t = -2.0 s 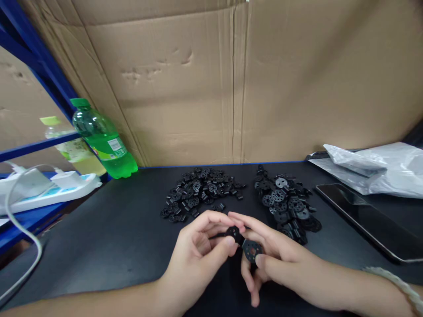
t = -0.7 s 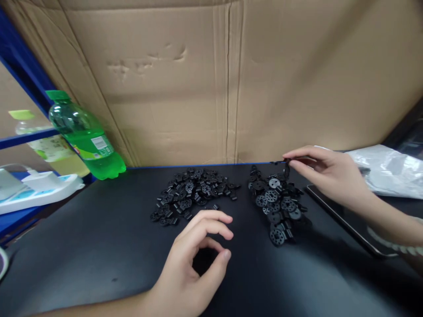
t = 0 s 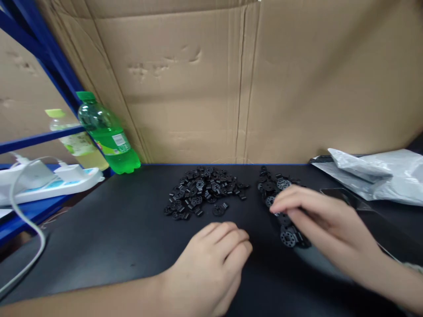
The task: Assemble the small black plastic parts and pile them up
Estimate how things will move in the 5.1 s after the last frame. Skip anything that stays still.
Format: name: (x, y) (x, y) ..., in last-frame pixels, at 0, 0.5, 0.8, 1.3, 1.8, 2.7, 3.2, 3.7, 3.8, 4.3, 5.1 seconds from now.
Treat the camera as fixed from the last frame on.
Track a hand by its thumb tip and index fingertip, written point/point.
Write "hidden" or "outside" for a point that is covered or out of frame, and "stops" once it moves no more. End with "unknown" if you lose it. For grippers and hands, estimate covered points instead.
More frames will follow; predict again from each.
black plastic hinged clip: hidden (237, 239) (237, 241) (250, 260) (255, 259) (257, 255) (255, 254) (243, 236) (243, 237) (245, 234) (244, 226)
left hand: (237, 260)/(256, 250) (235, 248)/(240, 235) (238, 248)/(244, 234) (261, 273)/(263, 252) (265, 278)/(263, 262) (265, 276)/(261, 253) (256, 265)/(253, 246) (239, 225)/(233, 218) (238, 226)/(231, 217) (240, 231)/(239, 224) (239, 229)/(234, 220)
right hand: (289, 206)/(276, 214) (257, 249)/(250, 262) (254, 253)/(243, 251) (246, 257)/(237, 262) (250, 250)/(243, 268) (254, 244)/(253, 265) (254, 248)/(251, 264) (249, 247)/(236, 210) (252, 252)/(236, 216) (261, 248)/(243, 222) (259, 232)/(238, 221)

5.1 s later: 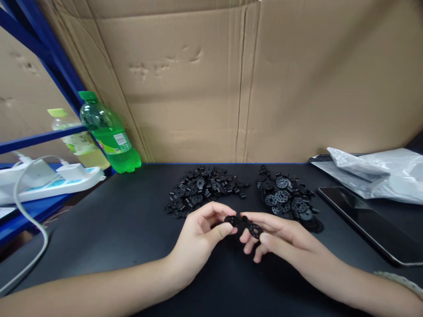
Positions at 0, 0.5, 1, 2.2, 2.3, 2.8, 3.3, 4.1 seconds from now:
black plastic hinged clip: (243, 224) (272, 208) hidden hidden hidden hidden hidden hidden
black plastic hinged clip: hidden hidden hidden hidden hidden (217, 198) (250, 266) (249, 248)
left hand: (239, 226)/(233, 218) (239, 236)/(241, 221) (240, 237)/(241, 230) (209, 200)/(211, 182) (203, 192)/(203, 180) (222, 200)/(220, 198) (259, 273)/(238, 268) (258, 264)/(258, 242)
right hand: (258, 229)/(238, 219) (276, 204)/(270, 204) (299, 175)/(295, 175) (262, 258)/(249, 266) (261, 255)/(248, 265) (251, 251)/(244, 251) (247, 262)/(246, 267) (248, 247)/(252, 261)

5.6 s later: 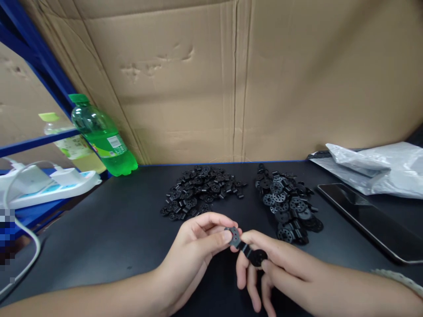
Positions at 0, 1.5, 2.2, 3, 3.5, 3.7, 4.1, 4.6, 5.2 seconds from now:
black plastic hinged clip: hidden hidden hidden (245, 253) (251, 258) (254, 263) (245, 245) (242, 239) (244, 263)
left hand: (239, 234)/(236, 229) (235, 254)/(250, 254) (238, 275)/(240, 274) (251, 263)/(258, 246) (253, 270)/(263, 251) (259, 282)/(264, 254) (244, 243)/(241, 234) (234, 234)/(225, 222) (232, 240)/(239, 255)
right hand: (255, 268)/(240, 274) (295, 183)/(293, 183) (253, 257)/(255, 268) (249, 249)/(234, 251) (246, 250)/(227, 237) (249, 250)/(225, 241) (252, 247)/(226, 229) (254, 247)/(234, 209) (250, 246)/(232, 249)

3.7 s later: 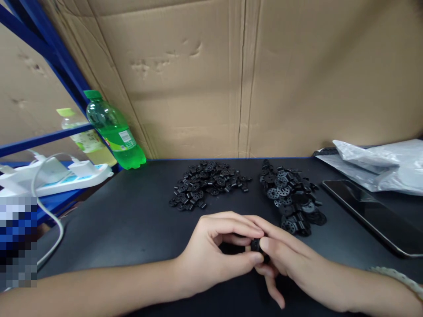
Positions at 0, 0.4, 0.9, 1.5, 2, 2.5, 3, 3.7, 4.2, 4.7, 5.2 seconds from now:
black plastic hinged clip: (258, 247) (249, 232) (247, 227) (249, 247) (284, 175) hidden hidden hidden hidden hidden hidden
left hand: (262, 264)/(268, 239) (249, 230)/(246, 221) (240, 222)/(231, 211) (237, 227)/(245, 240) (231, 245)/(259, 264) (240, 256)/(263, 265) (238, 252)/(234, 213) (236, 233)/(238, 219) (244, 248)/(261, 240) (262, 252)/(265, 237) (268, 263)/(264, 240)
right hand: (253, 236)/(231, 228) (256, 234)/(231, 218) (258, 234)/(239, 200) (254, 233)/(237, 236) (296, 175)/(286, 170) (302, 160)/(292, 156) (262, 238)/(252, 242) (259, 233)/(253, 238) (249, 240)/(235, 245) (247, 237)/(234, 243) (250, 251)/(246, 250)

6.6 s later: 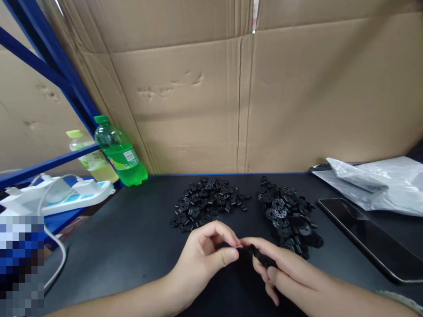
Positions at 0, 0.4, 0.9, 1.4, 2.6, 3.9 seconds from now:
black plastic hinged clip: (252, 251) (276, 219) hidden hidden hidden hidden
left hand: (244, 254)/(236, 250) (244, 275)/(257, 291) (242, 280)/(259, 294) (242, 277)/(255, 271) (254, 278)/(252, 252) (243, 253)/(237, 249)
right hand: (261, 267)/(238, 249) (279, 221)/(267, 212) (290, 183)/(282, 179) (307, 189)/(297, 188) (255, 261)/(241, 251) (260, 290)/(245, 275)

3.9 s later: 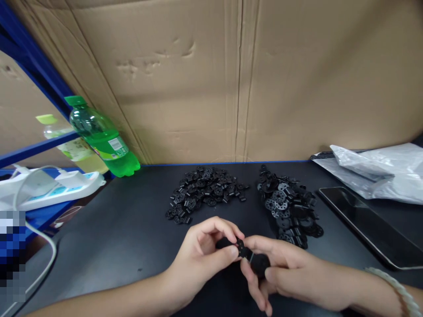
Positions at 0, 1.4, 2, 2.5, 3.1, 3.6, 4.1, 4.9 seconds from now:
black plastic hinged clip: hidden hidden hidden hidden (201, 211) (242, 247) (243, 261) (247, 259)
left hand: (242, 249)/(235, 246) (246, 283)/(261, 291) (242, 278)/(258, 276) (180, 226)/(185, 205) (205, 218)/(209, 208) (243, 260)/(245, 245) (249, 272)/(258, 250) (243, 268)/(250, 248)
right hand: (258, 285)/(243, 270) (270, 164)/(266, 160) (274, 164)/(263, 166) unknown

